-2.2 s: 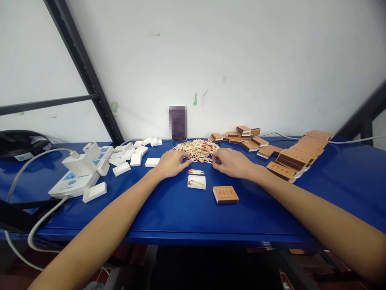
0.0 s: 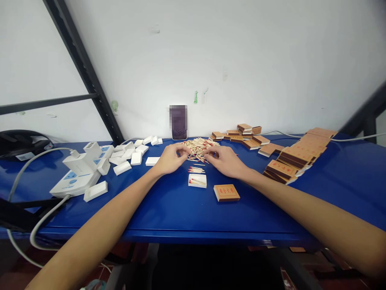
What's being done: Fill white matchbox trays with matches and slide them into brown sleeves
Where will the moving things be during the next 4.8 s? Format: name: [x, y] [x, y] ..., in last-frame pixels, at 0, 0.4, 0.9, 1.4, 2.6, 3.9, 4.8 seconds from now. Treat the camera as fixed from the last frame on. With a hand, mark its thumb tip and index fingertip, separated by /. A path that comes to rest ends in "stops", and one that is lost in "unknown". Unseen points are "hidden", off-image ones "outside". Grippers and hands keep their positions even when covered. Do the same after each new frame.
small bunch of red-tipped matches: [197, 170] [197, 170] [197, 170] [197, 170] [195, 170] [195, 169] [189, 167]
left hand: [187, 154]/[190, 155] [198, 159]/[201, 153] [191, 161]/[195, 161] [184, 163]/[186, 165] [189, 169]/[194, 170] [195, 171]/[197, 170] [184, 171]/[188, 168]
right hand: [205, 156]/[202, 159] [200, 160]/[197, 160] [205, 160]/[199, 161] [202, 164]/[197, 166] [196, 172]/[197, 171] [196, 171]/[201, 172] [206, 185]/[200, 177]

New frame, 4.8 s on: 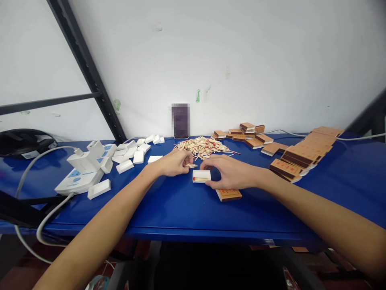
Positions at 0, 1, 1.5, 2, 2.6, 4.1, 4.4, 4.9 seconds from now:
small bunch of red-tipped matches: [191, 165] [205, 176] [204, 177] [202, 177] [203, 178] [201, 174] stops
left hand: [186, 169]/[190, 167] [199, 179]/[200, 177] [206, 174]/[206, 171] [188, 180]/[189, 181] [203, 181]/[198, 180] [202, 185]/[195, 176] [198, 176]/[197, 176] [197, 170]/[195, 174]
right hand: [208, 183]/[202, 175] [211, 171]/[205, 168] [208, 176]/[208, 175] [212, 176]/[212, 175] [206, 176]/[208, 176] [204, 166]/[206, 171] [208, 165]/[209, 171] [210, 163]/[212, 168]

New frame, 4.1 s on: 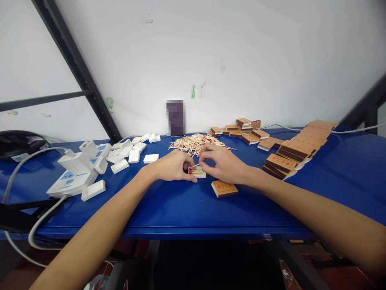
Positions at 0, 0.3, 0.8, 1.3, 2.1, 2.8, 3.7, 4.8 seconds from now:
left hand: [198, 183]/[192, 174] [195, 174]/[193, 174] [193, 167]/[192, 172] [113, 130]/[135, 133] [197, 182]/[197, 171] [201, 170]/[199, 167] [183, 155]/[185, 159] [198, 169]/[198, 168]
right hand: [200, 164]/[202, 169] [204, 162]/[206, 168] [206, 160]/[208, 166] [203, 166]/[205, 169] [203, 159]/[201, 161] [201, 158]/[199, 156] [201, 160]/[195, 160] [206, 160]/[208, 164]

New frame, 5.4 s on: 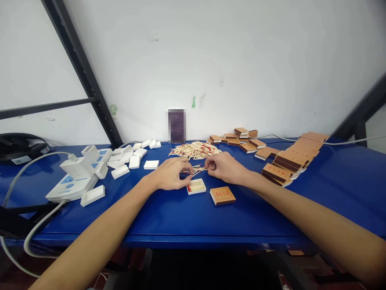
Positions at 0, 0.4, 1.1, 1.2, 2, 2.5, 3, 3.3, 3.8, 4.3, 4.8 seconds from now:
left hand: [190, 178]/[192, 177] [188, 176]/[190, 175] [196, 171]/[191, 174] [196, 172]/[193, 174] [189, 172]/[191, 171] [188, 166]/[191, 167] [189, 169]/[190, 170] [191, 171]/[187, 172] [184, 175]/[186, 174] [176, 171]/[180, 168] [186, 167]/[180, 170]
right hand: [211, 170]/[207, 171] [210, 168]/[207, 169] [206, 172]/[202, 172] [205, 171]/[201, 172] [205, 174]/[199, 172] [199, 173]/[197, 174] [202, 168]/[194, 172] [202, 169]/[196, 173] [199, 169]/[196, 173] [198, 171]/[196, 171] [197, 168]/[198, 171]

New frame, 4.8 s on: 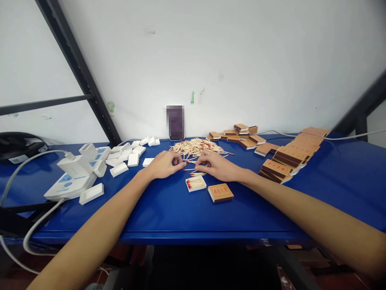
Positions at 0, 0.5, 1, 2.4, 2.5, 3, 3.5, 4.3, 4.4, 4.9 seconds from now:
left hand: [185, 164]/[179, 168] [185, 167]/[182, 170] [187, 167]/[181, 169] [185, 165]/[181, 166] [184, 165]/[180, 167] [184, 164]/[185, 165] [184, 168]/[184, 170] [196, 171]/[194, 174] [196, 173]/[194, 174] [193, 172]/[191, 173]
right hand: [196, 165]/[197, 168] [207, 166]/[206, 166] [208, 164]/[208, 166] [205, 163]/[204, 164] [205, 163]/[203, 164] [203, 164]/[202, 166] [197, 169]/[196, 172] [197, 173]/[200, 175] stops

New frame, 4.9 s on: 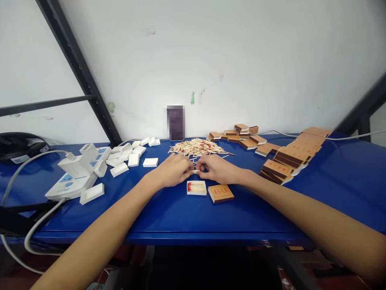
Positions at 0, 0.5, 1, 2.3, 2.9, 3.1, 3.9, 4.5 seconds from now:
small bunch of red-tipped matches: [195, 172] [195, 172] [193, 173] [198, 184] stops
single red-tipped match: hidden hidden hidden hidden [189, 179] [187, 177] [183, 174] [193, 165]
left hand: [193, 172]/[191, 173] [190, 173]/[190, 174] [185, 174]/[185, 176] [198, 172]/[195, 175] [185, 178]/[186, 180] [180, 177]/[182, 179] [174, 179]/[178, 178] [189, 173]/[191, 166]
right hand: [199, 174]/[199, 174] [201, 175]/[201, 176] [201, 175]/[201, 177] [206, 181]/[203, 178] [200, 192]/[191, 183] [199, 191]/[194, 185] [197, 191]/[191, 180] [195, 167]/[194, 167]

